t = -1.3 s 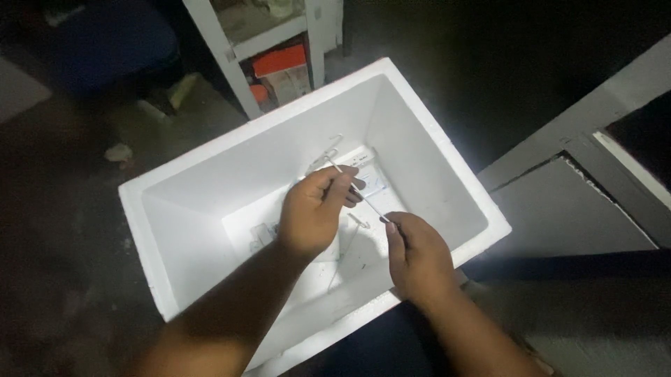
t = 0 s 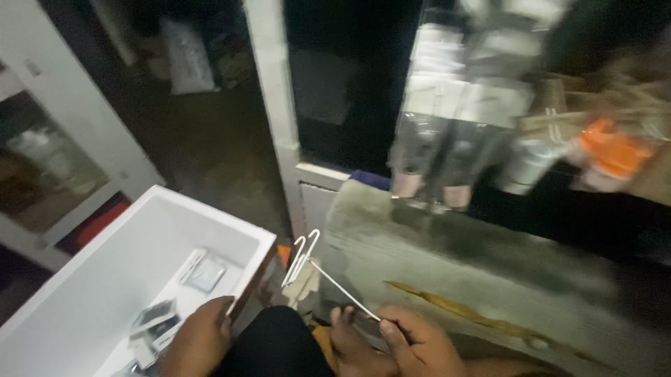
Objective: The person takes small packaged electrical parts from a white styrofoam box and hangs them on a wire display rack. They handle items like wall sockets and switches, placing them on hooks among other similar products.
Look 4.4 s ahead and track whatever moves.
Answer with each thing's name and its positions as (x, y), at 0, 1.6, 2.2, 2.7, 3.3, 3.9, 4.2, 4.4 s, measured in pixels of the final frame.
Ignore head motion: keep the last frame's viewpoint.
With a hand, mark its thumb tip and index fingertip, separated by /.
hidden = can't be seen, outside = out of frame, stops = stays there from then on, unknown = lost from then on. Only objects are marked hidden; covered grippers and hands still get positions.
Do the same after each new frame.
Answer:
white wire display hook: (330, 279) (526, 361) outside outside outside outside outside outside
left hand: (228, 323)/(236, 300) (533, 321)/(523, 347) outside outside outside outside outside outside
right hand: (382, 322)/(372, 319) outside outside outside outside outside outside outside

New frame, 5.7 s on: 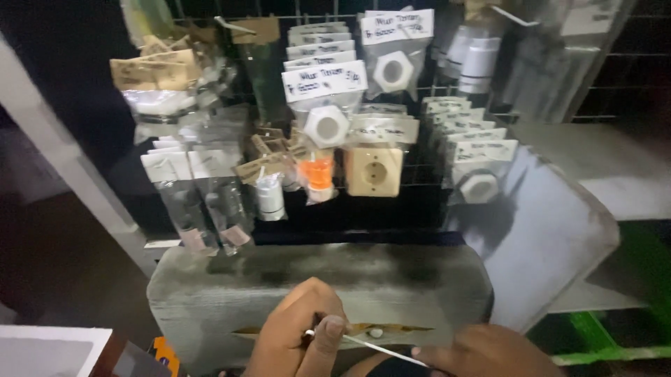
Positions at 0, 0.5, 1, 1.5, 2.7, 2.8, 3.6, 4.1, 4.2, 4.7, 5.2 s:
white wire display hook: (362, 342) (116, 344) (84, 329) outside outside outside outside hidden hidden hidden hidden
left hand: (341, 310)/(343, 337) (256, 303)/(276, 329) (169, 302)/(196, 320) (129, 312)/(159, 341) outside outside outside outside outside outside outside
right hand: outside/(408, 350) (454, 201)/(501, 150) (318, 331)/(294, 307) (325, 337)/(306, 302) (141, 343)/(128, 335) (132, 348)/(122, 341) (91, 376)/(102, 373) outside/(92, 371) outside outside outside

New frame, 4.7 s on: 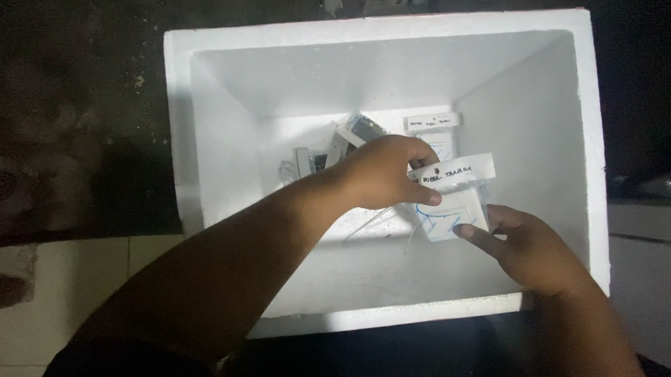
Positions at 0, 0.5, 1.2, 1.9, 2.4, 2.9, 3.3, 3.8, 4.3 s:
bagged white switch with label card: (453, 199) (439, 210) (502, 201) (488, 215) (489, 208) (463, 217) (438, 215) (410, 214) (410, 214)
bagged white switch with label card: (362, 131) (362, 131) (362, 131) (436, 160) (430, 169) (432, 183) (438, 201) (496, 179) (492, 180)
bagged white switch with label card: (312, 162) (312, 162) (312, 162) (312, 162) (312, 162) (312, 162) (312, 162) (312, 162) (342, 183)
left hand: (437, 203)/(434, 182) (432, 210)/(429, 199) (340, 165)/(352, 151) (421, 135)/(402, 141) (424, 146)/(405, 148) (433, 161)/(435, 161) (440, 176)/(444, 175) (339, 150)/(340, 144) (337, 175)/(333, 169)
right hand: (463, 229)/(457, 228) (456, 204)/(455, 208) (548, 174)/(536, 185) (530, 177)/(516, 191) (538, 177)/(523, 187) (494, 187)/(487, 201) (457, 207)/(457, 187) (533, 176)/(523, 180) (526, 174)/(510, 182)

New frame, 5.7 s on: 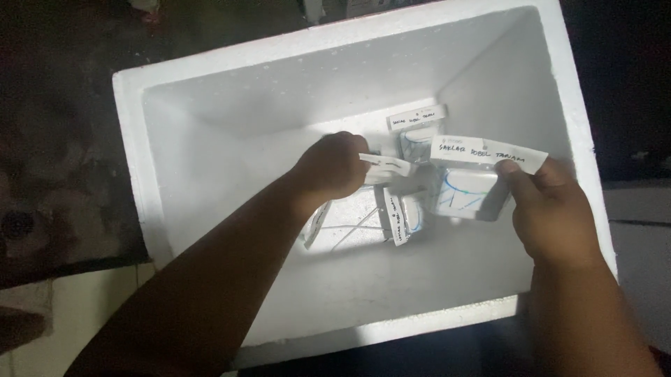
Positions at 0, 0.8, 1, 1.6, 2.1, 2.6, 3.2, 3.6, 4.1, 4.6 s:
bagged white switch with label card: (404, 215) (404, 215) (404, 215) (404, 215) (404, 215) (400, 214) (409, 203) (439, 185) (432, 169) (433, 173)
bagged white switch with label card: (474, 178) (449, 216) (464, 188) (444, 201) (444, 209) stops
bagged white switch with label card: (386, 174) (438, 162) (458, 132) (420, 171) (434, 176) stops
left hand: (355, 163)/(357, 165) (396, 152)/(401, 151) (374, 175)/(385, 187) (426, 297)/(388, 296) (386, 222)/(374, 220) (385, 222)/(383, 218) (390, 192)/(385, 193) (416, 180)/(412, 178) (410, 181)/(420, 161) (412, 149)/(411, 136)
right hand: (509, 162)/(495, 169) (474, 196)/(455, 194) (500, 179)/(493, 175) (451, 176)/(461, 184) (442, 164)/(452, 141) (450, 144)/(446, 122) (560, 145)/(552, 100) (557, 139)/(561, 78) (454, 176)/(437, 155) (441, 203)/(435, 195)

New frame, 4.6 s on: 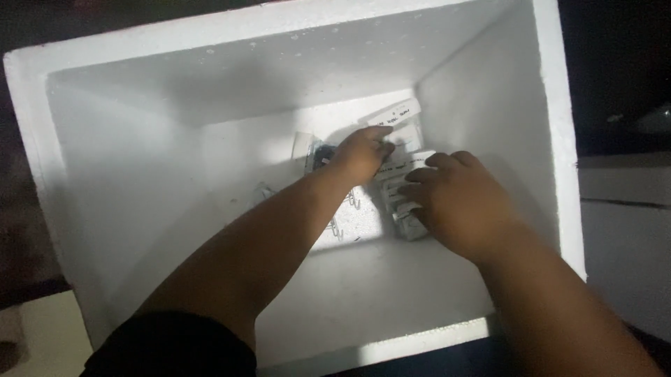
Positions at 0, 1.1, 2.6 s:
bagged white switch with label card: (396, 130) (402, 173) (402, 173)
bagged switch with black back: (315, 156) (335, 169) (415, 243)
left hand: (390, 144)/(391, 129) (336, 177)/(345, 160) (378, 204)/(376, 184)
right hand: (416, 210)/(411, 200) (438, 213)/(423, 183) (439, 228)/(441, 195)

